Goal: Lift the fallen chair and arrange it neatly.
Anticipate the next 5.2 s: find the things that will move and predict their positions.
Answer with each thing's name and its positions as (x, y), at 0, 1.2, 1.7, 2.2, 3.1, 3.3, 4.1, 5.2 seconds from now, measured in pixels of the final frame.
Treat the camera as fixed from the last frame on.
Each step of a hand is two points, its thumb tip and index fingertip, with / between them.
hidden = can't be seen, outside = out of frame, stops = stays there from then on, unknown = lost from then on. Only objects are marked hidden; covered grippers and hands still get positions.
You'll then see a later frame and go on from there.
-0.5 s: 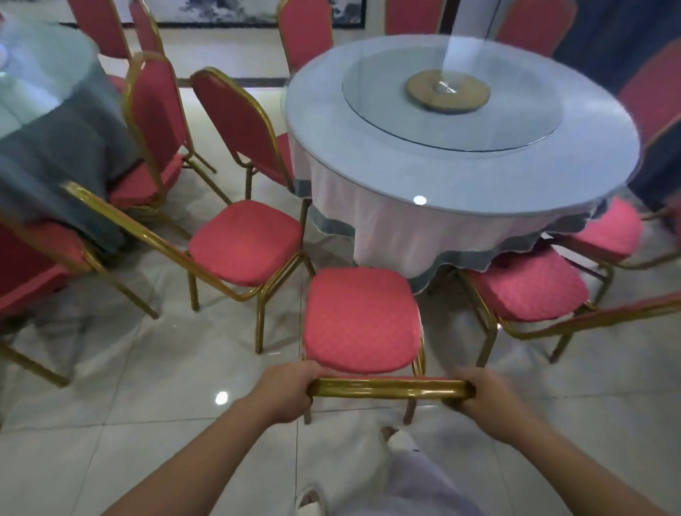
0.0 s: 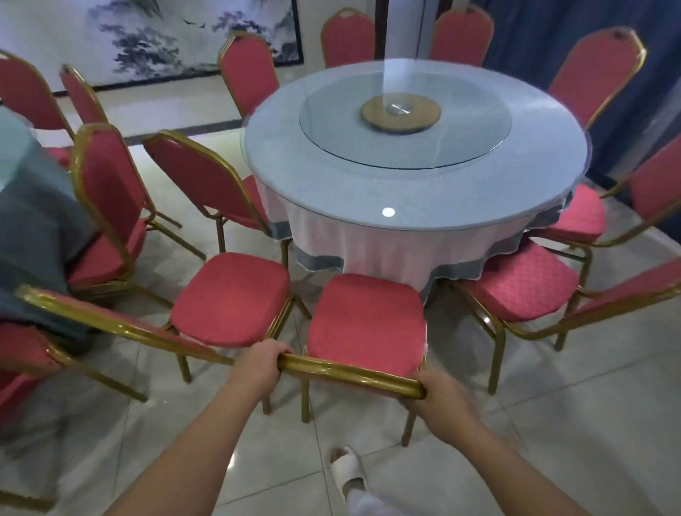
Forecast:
red chair with gold frame: (365, 338) (369, 310) stops
red chair with gold frame: (226, 197) (226, 197) (226, 197) (226, 197) (239, 191) (237, 188) (226, 176) (229, 175)
left hand: (275, 366)/(297, 357) (4, 279)/(10, 263) outside/(2, 237) (54, 179)/(67, 173) (155, 138)/(160, 139) (153, 134)/(160, 135) (143, 101)/(141, 102) (137, 94)/(138, 82)
right hand: (401, 397)/(406, 401) (62, 290)/(65, 278) (40, 253)/(40, 244) (87, 205)/(86, 200) (184, 157)/(207, 142) (186, 147)/(190, 146) (145, 130)/(152, 124) (126, 120)/(141, 106)

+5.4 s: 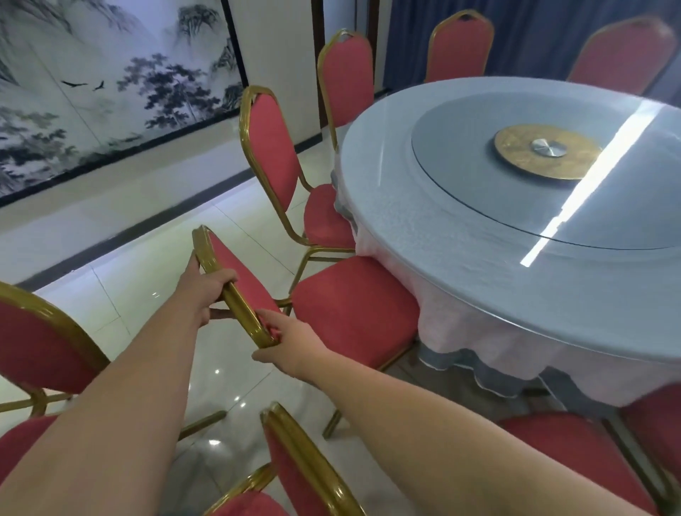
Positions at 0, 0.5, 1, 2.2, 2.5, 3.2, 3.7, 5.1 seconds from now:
red chair with gold frame: (580, 463) (580, 463) (580, 463) outside outside outside (572, 491) outside
red chair with gold frame: (330, 311) (326, 315) (326, 315) (326, 315) (326, 315) (335, 324) (335, 322) (420, 395)
left hand: (241, 278)/(211, 251) (542, 456)/(543, 412) outside outside outside (329, 327)/(268, 293) (271, 319)/(226, 320) outside
right hand: (254, 357)/(258, 309) outside outside outside outside outside outside outside

